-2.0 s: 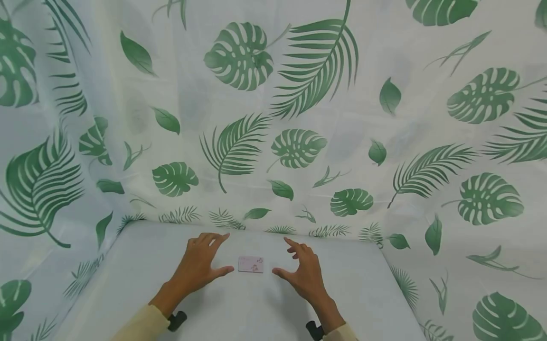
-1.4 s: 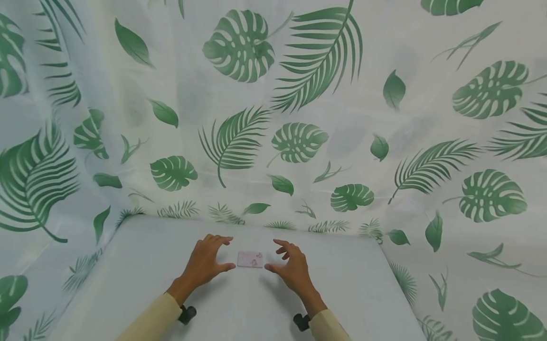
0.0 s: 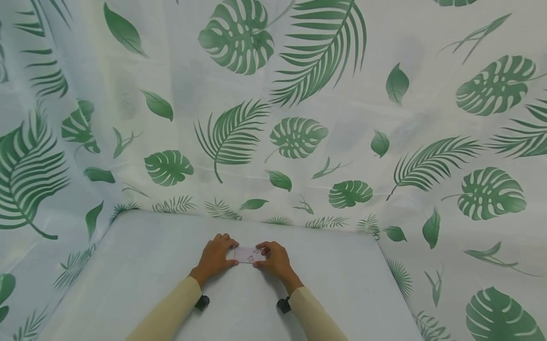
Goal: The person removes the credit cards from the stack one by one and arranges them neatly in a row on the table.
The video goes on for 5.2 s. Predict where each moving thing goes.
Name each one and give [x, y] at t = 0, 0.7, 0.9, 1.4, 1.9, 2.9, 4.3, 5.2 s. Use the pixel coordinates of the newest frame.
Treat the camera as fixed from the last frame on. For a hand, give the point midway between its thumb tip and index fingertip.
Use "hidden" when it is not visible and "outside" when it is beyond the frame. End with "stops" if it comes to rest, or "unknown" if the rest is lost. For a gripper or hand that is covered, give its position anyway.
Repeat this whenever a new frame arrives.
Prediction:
pale pink floral card: [248, 255] [246, 251] [244, 250] [237, 253] [229, 257] [214, 263] [194, 273] [184, 279]
left hand: [248, 253] [247, 249] [245, 249] [237, 252] [229, 257] [213, 262] [194, 273] [184, 278]
right hand: [265, 255] [264, 251] [262, 251] [255, 254] [248, 257] [233, 263] [215, 272] [205, 278]

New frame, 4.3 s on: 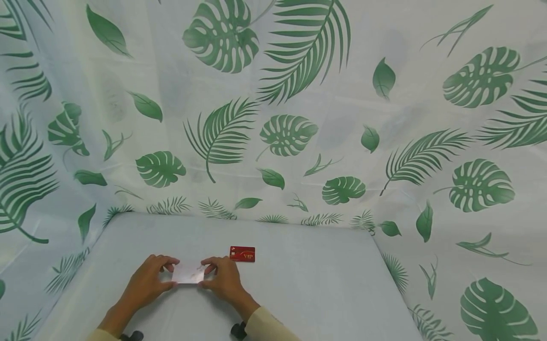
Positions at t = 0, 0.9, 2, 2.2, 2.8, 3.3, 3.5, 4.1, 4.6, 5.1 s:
pale pink floral card: [188, 273] [178, 279] [172, 284] stops
left hand: [188, 273] [178, 279] [172, 283] [172, 283] [172, 283] [175, 278] [179, 274] [192, 266] [202, 261] [209, 260]
right hand: [209, 272] [199, 278] [194, 281] [194, 282] [194, 283] [196, 278] [200, 275] [213, 269] [222, 266] [230, 264]

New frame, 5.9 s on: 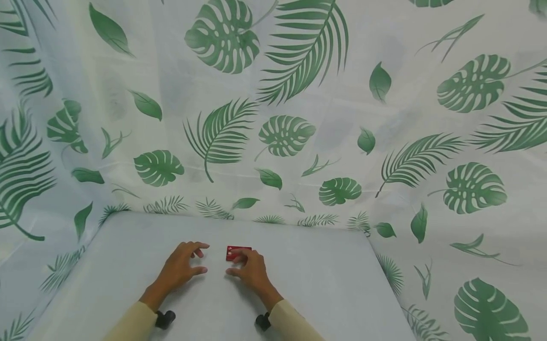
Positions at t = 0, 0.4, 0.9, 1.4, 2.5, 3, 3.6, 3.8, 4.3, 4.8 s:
left hand: [217, 257] [223, 255] [227, 254] [230, 252] [238, 251] stops
right hand: [239, 260] [245, 258] [250, 257] [253, 255] [257, 252] stops

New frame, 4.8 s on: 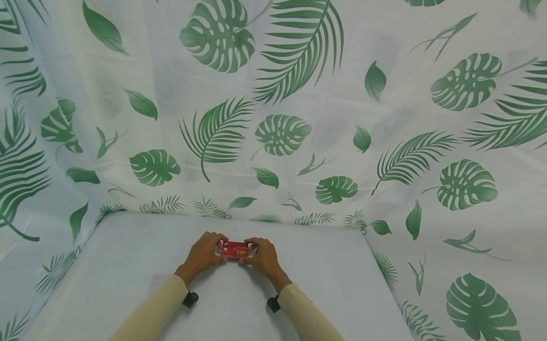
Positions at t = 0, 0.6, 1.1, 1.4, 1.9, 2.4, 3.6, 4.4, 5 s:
red VIP card: [235, 250] [234, 250] [233, 252] [232, 253] [230, 257] [226, 263] [218, 273] [208, 277] [203, 280]
left hand: [237, 249] [235, 250] [234, 251] [233, 252] [230, 256] [226, 260] [219, 271] [209, 276] [204, 280]
right hand: [252, 249] [251, 250] [250, 251] [249, 253] [247, 256] [244, 262] [237, 272] [229, 276] [224, 279]

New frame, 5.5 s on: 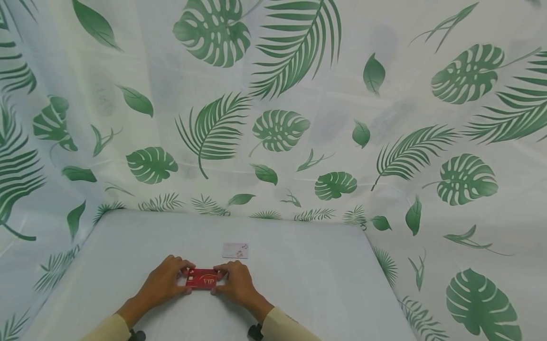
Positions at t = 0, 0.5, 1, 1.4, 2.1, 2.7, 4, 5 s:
left hand: [204, 278] [203, 279] [203, 279] [202, 280] [202, 280] [204, 277] [219, 262] [230, 255]
right hand: [222, 278] [221, 278] [221, 278] [221, 278] [221, 279] [222, 277] [238, 262] [249, 255]

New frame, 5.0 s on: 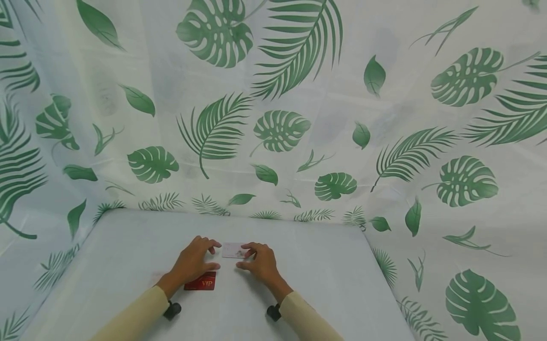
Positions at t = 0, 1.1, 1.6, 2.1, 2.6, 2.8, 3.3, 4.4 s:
left hand: [230, 255] [234, 249] stops

